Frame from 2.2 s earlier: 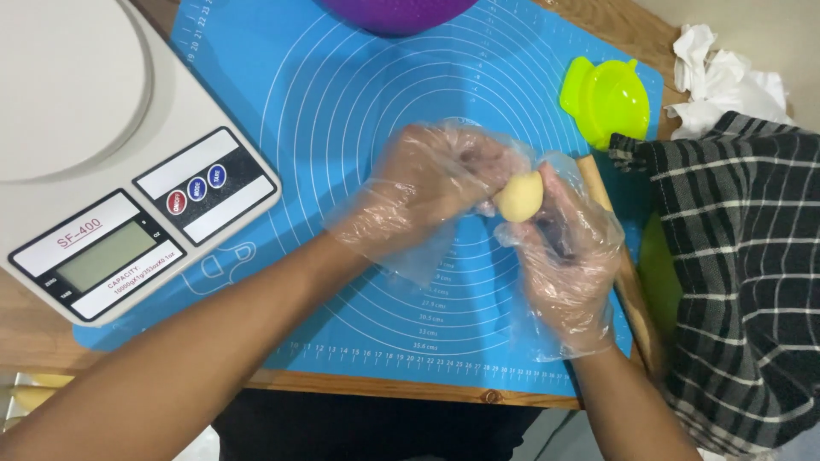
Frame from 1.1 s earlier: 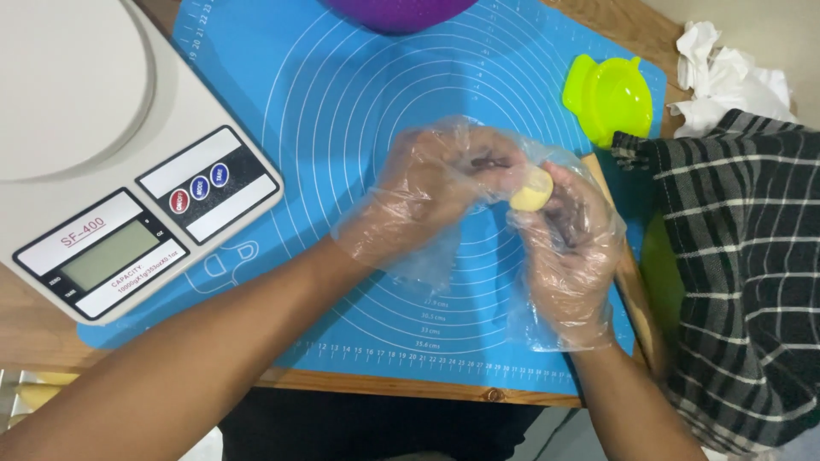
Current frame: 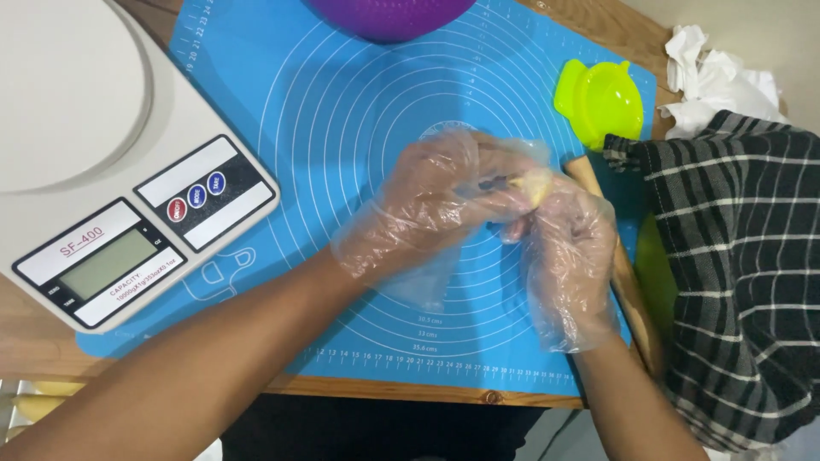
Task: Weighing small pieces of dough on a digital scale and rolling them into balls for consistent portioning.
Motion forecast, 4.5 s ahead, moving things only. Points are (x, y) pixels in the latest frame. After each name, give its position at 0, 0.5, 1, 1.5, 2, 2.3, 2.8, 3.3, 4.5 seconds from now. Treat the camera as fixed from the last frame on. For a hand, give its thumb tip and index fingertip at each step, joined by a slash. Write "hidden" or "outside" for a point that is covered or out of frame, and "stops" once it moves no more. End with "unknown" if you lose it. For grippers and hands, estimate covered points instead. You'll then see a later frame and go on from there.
small yellow dough ball: (533, 187) (520, 187) (516, 187) (508, 196) (515, 195) (522, 177) (515, 185) (518, 183) (534, 174)
left hand: (525, 197)/(533, 163) (511, 171)/(515, 159) (509, 198)/(512, 161) (517, 173)/(513, 158) (506, 182)/(498, 166) (516, 179)/(515, 171) (517, 195)/(513, 176) (510, 195)/(509, 150) (533, 200)/(540, 148)
right hand: (536, 185)/(508, 213) (496, 213)/(509, 187) (491, 211)/(532, 166) (499, 200)/(508, 171) (512, 210)/(540, 171) (513, 196)/(531, 171) (507, 191)/(531, 155) (507, 189)/(521, 167) (526, 183)/(551, 149)

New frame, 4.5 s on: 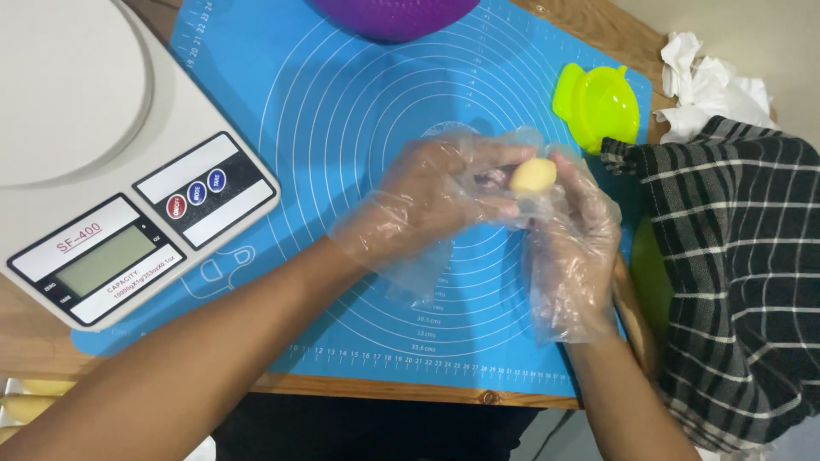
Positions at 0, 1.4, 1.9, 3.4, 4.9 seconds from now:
left hand: (533, 203)/(540, 151) (508, 207)/(529, 156) (508, 189)/(530, 142) (515, 181)/(536, 163) (526, 190)/(532, 161)
right hand: (525, 186)/(550, 152) (524, 199)/(541, 192) (522, 197)/(538, 178) (529, 199)/(548, 188) (503, 202)/(543, 159)

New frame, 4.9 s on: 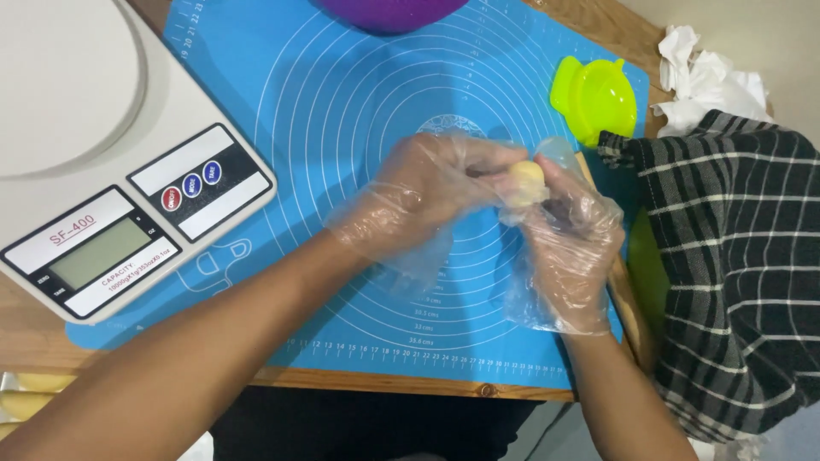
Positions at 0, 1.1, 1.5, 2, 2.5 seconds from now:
small yellow dough ball: (527, 181) (534, 202) (510, 212) (461, 217) hidden
left hand: (524, 188)/(530, 159) (529, 186)/(502, 210) (521, 174)/(477, 205) (513, 142)/(507, 35) (508, 146)/(501, 42)
right hand: (501, 200)/(540, 158) (527, 206)/(554, 177) (492, 210)/(526, 194) (479, 216)/(471, 186) (503, 245)/(450, 221)

